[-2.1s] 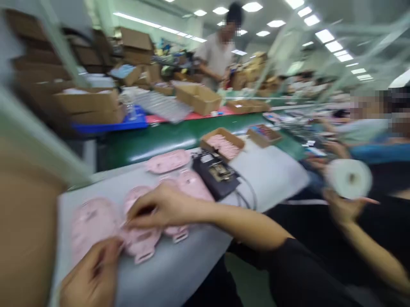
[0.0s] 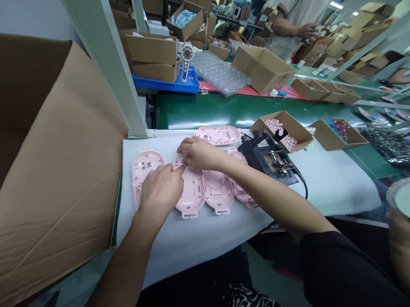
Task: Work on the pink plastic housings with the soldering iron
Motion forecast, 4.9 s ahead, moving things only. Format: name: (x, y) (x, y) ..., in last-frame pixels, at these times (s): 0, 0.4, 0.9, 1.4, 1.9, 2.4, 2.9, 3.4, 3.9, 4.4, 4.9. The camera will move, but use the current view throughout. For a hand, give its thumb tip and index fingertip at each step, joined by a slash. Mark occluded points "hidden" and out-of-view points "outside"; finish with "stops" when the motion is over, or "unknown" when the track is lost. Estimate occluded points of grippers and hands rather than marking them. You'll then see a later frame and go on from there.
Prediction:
small pink plastic button: hidden hidden (177, 188) (234, 196) (194, 161) hidden hidden hidden hidden hidden hidden
left hand: (176, 176)/(183, 169) (175, 175)/(184, 167) (165, 155)/(185, 152) (223, 194)/(221, 185) (191, 202)/(196, 192) (136, 185)/(135, 173) (141, 183)/(138, 167) (143, 181)/(140, 169) (144, 183)/(148, 173) (144, 183)/(147, 170) (143, 183)/(143, 168)
right hand: (187, 157)/(178, 153) (187, 159)/(179, 154) (187, 192)/(181, 184) (234, 201)/(237, 198) (198, 163)/(192, 164) (146, 166)/(142, 171) (141, 165)/(140, 166) (139, 164)/(138, 166) (138, 166)/(138, 168) (140, 164)/(142, 168) (143, 162)/(131, 160)

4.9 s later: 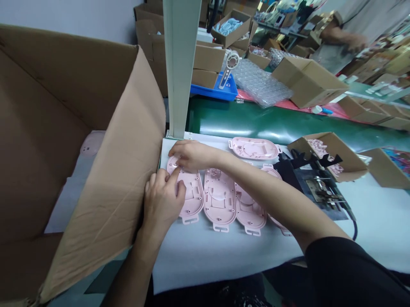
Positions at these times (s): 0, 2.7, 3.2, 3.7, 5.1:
soldering iron: (331, 185) (346, 185) outside hidden (320, 214)
left hand: (179, 181)/(180, 167) outside unknown
right hand: (181, 161)/(169, 157) (370, 192)/(363, 174) outside unknown

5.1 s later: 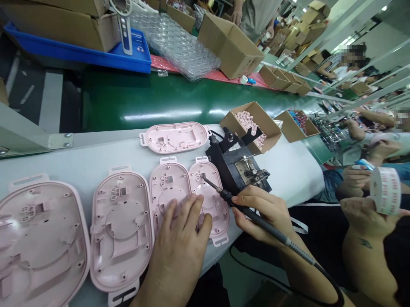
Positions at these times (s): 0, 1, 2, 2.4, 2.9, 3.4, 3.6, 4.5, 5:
soldering iron: (247, 211) (242, 210) (207, 159) (195, 166) (192, 170) (189, 173) (190, 173) (213, 211) (220, 207)
pink plastic housing: (176, 137) (176, 137) (175, 140) (173, 143) (174, 144) (174, 144) (174, 144) (179, 147) (175, 146)
left hand: (202, 226)/(208, 216) (202, 229)/(208, 217) (145, 143)/(143, 139) (143, 140)/(145, 134) (143, 140)/(148, 135) (143, 141)/(148, 135) (143, 141)/(148, 135) (144, 147)/(146, 134) (190, 271)/(188, 239)
right hand: (235, 209)/(234, 203) (233, 212)/(228, 206) (188, 156)/(185, 151) (184, 165)/(179, 160) (181, 168)/(173, 164) (180, 171)/(170, 168) (180, 170)/(170, 166) (201, 205)/(200, 203) (201, 202)/(201, 200)

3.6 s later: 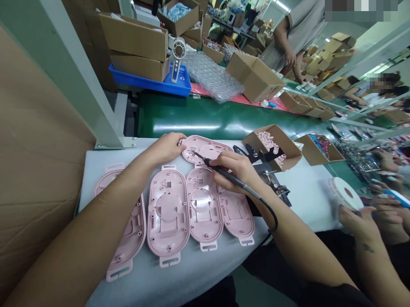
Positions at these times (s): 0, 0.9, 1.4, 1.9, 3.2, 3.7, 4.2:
soldering iron: (225, 174) (247, 203) (250, 203) (248, 203) (242, 205) (207, 216) (202, 213)
left hand: (185, 146)/(188, 142) (191, 151)/(190, 141) (218, 257)/(217, 229) (210, 237)/(216, 227) (211, 237)/(216, 229) (214, 239)/(220, 223) (214, 239)/(219, 224)
right hand: (216, 171)/(210, 167) (236, 198)/(236, 195) (234, 197)/(234, 196) (232, 198)/(233, 196) (229, 200)/(228, 200) (191, 209)/(191, 209) (188, 207)/(188, 206)

